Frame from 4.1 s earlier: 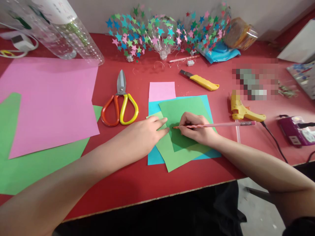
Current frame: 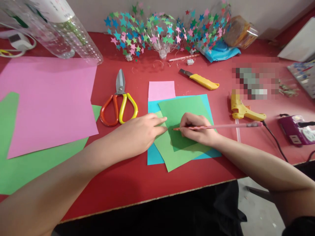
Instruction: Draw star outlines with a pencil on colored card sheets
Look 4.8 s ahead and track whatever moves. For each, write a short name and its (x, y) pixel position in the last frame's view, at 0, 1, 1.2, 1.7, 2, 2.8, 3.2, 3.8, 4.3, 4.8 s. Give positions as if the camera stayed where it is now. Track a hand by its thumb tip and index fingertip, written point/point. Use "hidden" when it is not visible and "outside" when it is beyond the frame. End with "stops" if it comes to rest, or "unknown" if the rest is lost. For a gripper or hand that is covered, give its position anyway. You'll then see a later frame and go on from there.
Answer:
pink pencil: (218, 127) (218, 125) (215, 124) (212, 123) (212, 123) (217, 123) (218, 122) (213, 129) (212, 130) (217, 127)
dark green card sheet: (185, 122) (181, 113) stops
light green card sheet: (173, 154) (176, 146) stops
left hand: (156, 132)/(166, 130) (159, 129)/(164, 119) (159, 135)/(167, 124) (155, 136)/(167, 131) (156, 136)/(167, 131) (155, 136)/(167, 131) (155, 136)/(167, 131) (155, 135)/(167, 130) (155, 133)/(164, 126) (155, 133)/(165, 127)

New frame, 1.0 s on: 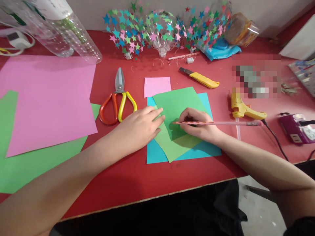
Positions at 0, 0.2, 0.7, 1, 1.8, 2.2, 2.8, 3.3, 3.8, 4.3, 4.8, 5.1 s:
pink pencil: (218, 123) (215, 122) (211, 121) (212, 122) (217, 121) (218, 121) (213, 127) (211, 128) (217, 125) (218, 126) (216, 130) (215, 131)
left hand: (159, 127)/(164, 118) (159, 134)/(167, 123) (155, 135)/(167, 130) (155, 135)/(167, 130) (154, 135)/(167, 130) (155, 135)/(167, 130) (154, 134)/(167, 129) (154, 132)/(164, 124) stops
right hand: (182, 124)/(183, 124) (181, 127)/(183, 129) (180, 130)/(184, 131) (179, 127)/(183, 129) (182, 127)/(187, 129) (184, 128)/(187, 130) (178, 129)/(182, 131) (177, 129)/(181, 131) (182, 127)/(186, 128) (183, 127)/(187, 128) (180, 131)/(184, 133) (179, 133)/(184, 134)

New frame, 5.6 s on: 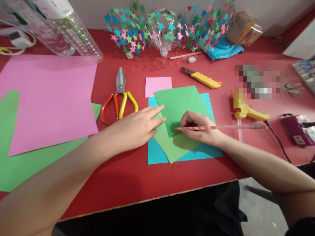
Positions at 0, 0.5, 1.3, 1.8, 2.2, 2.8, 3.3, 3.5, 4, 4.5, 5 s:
pink pencil: (220, 128) (216, 126) (215, 125) (220, 124) (221, 123) (219, 128) (214, 132) (215, 132) (220, 129) (220, 132) (218, 135)
left hand: (156, 128)/(165, 121) (158, 132)/(168, 127) (159, 132)/(169, 127) (159, 131)/(168, 127) (157, 131)/(166, 126) stops
right hand: (181, 129)/(185, 129) (182, 130)/(184, 133) (180, 126)/(185, 128) (184, 129)/(188, 130) (184, 130)/(189, 131) (183, 130)/(187, 132) (177, 131)/(182, 132) (179, 130)/(184, 131) (184, 128)/(189, 130) (182, 130)/(187, 133) (180, 134)/(186, 137)

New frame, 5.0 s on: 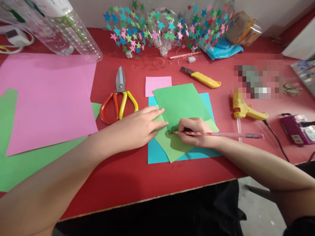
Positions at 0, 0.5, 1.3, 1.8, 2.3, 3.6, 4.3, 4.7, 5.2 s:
pink pencil: (218, 134) (200, 135) (200, 135) (223, 127) (214, 112) (213, 113) (218, 111) (219, 111) (212, 118)
dark green card sheet: (181, 108) (180, 108) (184, 123) (190, 135) stops
left hand: (157, 130)/(166, 125) (155, 125)/(165, 118) (158, 125)/(165, 114) (159, 125)/(166, 116) (160, 125)/(168, 122) stops
right hand: (180, 133)/(186, 137) (179, 119)/(175, 114) (177, 123)/(175, 116) (185, 113)/(179, 119) (183, 119)/(184, 120) (181, 115)/(183, 117) (185, 118)/(189, 119) (185, 119)/(188, 120) (179, 119)/(183, 122)

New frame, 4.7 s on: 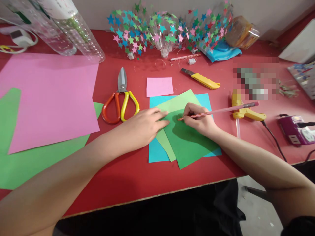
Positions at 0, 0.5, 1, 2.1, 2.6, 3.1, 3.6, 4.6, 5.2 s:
pink pencil: (218, 111) (212, 118) (210, 120) (218, 118) (215, 121) (217, 111) (219, 118) (217, 116) (220, 117)
left hand: (160, 127)/(168, 124) (160, 127)/(168, 123) (160, 127)/(168, 124) (160, 127)/(168, 124) (160, 127)/(168, 123) (159, 126)/(168, 121) (159, 125)/(170, 118) (159, 126)/(169, 121) (159, 126)/(169, 121)
right hand: (185, 119)/(188, 120) (180, 119)/(183, 121) (179, 119)/(182, 121) (184, 118)/(187, 120) (183, 121)/(186, 124) (183, 111)/(187, 116) (186, 123)/(186, 123) (185, 122)/(187, 124) (186, 122)/(189, 124)

